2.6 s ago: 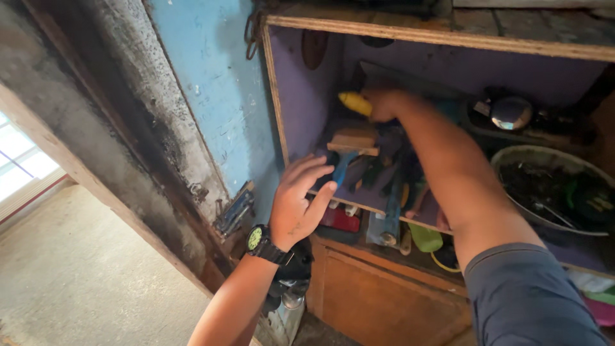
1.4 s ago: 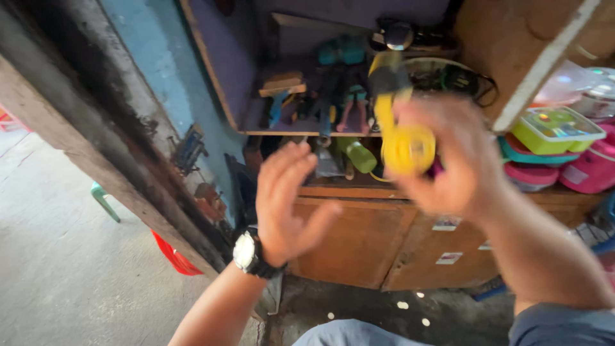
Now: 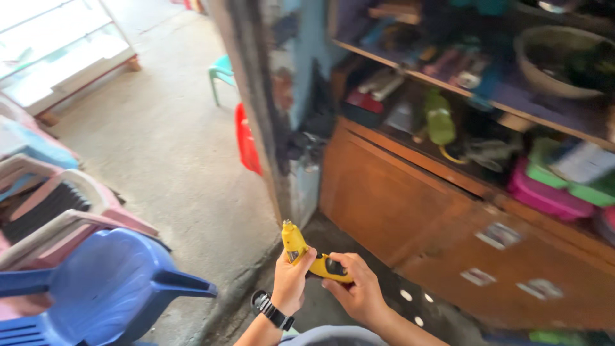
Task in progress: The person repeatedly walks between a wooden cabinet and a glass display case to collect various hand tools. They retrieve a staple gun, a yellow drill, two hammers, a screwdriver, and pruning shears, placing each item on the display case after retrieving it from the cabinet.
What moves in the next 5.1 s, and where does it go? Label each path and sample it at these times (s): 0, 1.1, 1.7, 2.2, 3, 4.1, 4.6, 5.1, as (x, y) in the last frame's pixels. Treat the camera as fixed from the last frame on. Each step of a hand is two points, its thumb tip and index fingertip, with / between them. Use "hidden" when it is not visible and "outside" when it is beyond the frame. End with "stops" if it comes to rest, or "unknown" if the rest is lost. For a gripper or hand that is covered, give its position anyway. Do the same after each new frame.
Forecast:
yellow cordless drill: (307, 258) (93, 190) (50, 96) (38, 52) outside outside outside outside
left hand: (313, 250)/(310, 246) (101, 194)/(107, 196) (40, 100)/(45, 102) (48, 57)/(42, 53) (4, 20)/outside outside outside outside
right hand: (325, 282)/(334, 255) (110, 191)/(91, 175) (69, 104)/(55, 87) (49, 67)/(45, 58) (12, 30)/(2, 19) outside outside outside

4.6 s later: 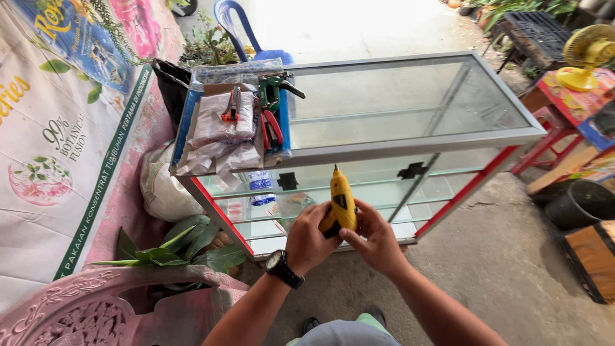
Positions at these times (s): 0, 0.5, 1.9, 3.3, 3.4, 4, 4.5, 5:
yellow cordless drill: (340, 204) (313, 138) (307, 112) hidden hidden hidden hidden hidden
left hand: (345, 232)/(330, 202) (327, 155)/(325, 141) (317, 138)/(313, 136) outside outside outside outside unknown
right hand: (343, 232)/(349, 199) (319, 182)/(321, 141) (322, 136)/(317, 109) (253, 336)/(213, 327) outside outside outside unknown

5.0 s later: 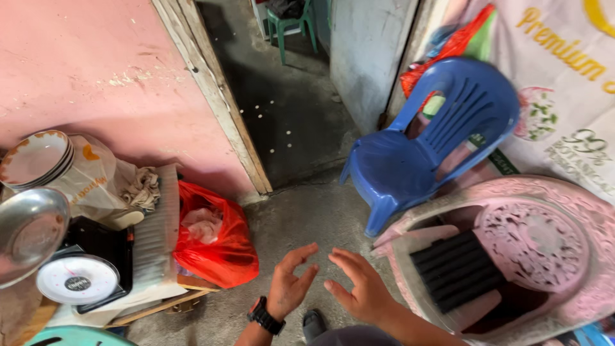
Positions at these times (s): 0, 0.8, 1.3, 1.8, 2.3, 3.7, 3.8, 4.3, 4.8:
left hand: (317, 267)/(315, 247) (308, 115)/(305, 104) (294, 59)/(292, 55) (274, 20)/(273, 15) (240, 10)/(236, 10) outside outside outside outside
right hand: (329, 287)/(332, 259) (321, 117)/(321, 104) (313, 64)/(315, 55) (286, 32)/(287, 25) (267, 3)/outside outside outside outside outside

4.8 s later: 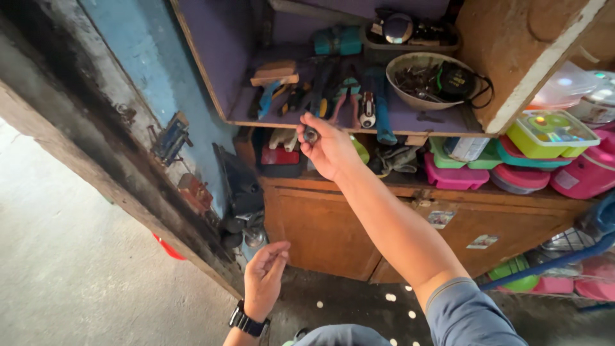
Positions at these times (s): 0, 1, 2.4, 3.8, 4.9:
claw hammer with dark handle: (318, 98) (315, 228) (187, 288) outside outside
left hand: (283, 255)/(285, 246) (307, 264)/(318, 246) (207, 315)/(233, 299) outside outside
right hand: (309, 115)/(304, 120) (313, 303)/(308, 286) (252, 324)/(253, 332) outside outside

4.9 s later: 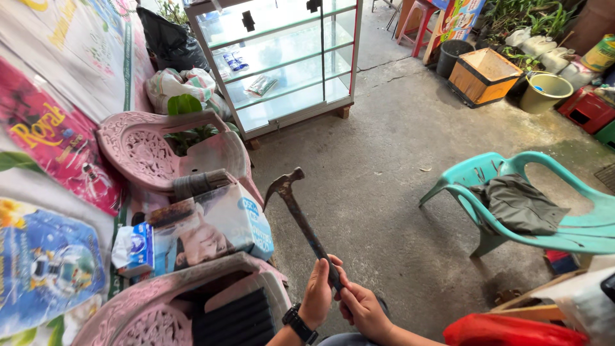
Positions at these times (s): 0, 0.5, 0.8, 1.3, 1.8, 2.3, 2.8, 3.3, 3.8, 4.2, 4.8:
claw hammer with dark handle: (304, 226) (345, 105) (362, 78) (357, 40) (350, 0) outside outside outside outside outside outside
left hand: (319, 260)/(339, 263) (340, 165)/(353, 169) (355, 141)/(367, 145) (353, 101)/(365, 107) (349, 62)/(357, 69) (345, 11)/(351, 17) outside outside stops
right hand: (345, 290)/(338, 300) (359, 192)/(355, 201) (372, 169)/(368, 177) (369, 130)/(364, 138) (361, 89)/(352, 90) (355, 37)/(348, 39) outside outside outside outside outside

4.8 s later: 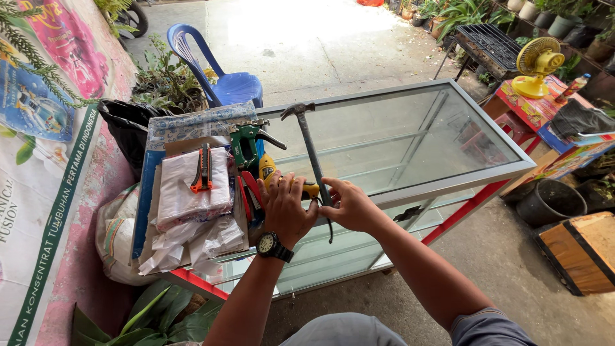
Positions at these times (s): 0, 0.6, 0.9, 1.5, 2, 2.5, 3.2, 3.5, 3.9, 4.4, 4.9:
left hand: (314, 201)/(301, 178) (307, 203)/(301, 185) (333, 263)/(327, 248) (357, 290)/(352, 277) (365, 300)/(360, 287) (349, 345)/(339, 334) outside outside outside outside unknown
right hand: (320, 209)/(322, 178) (327, 233)/(327, 207) (339, 275)/(340, 258) (361, 311)/(359, 287) (371, 316)/(363, 292) outside/(344, 341) outside outside outside outside outside

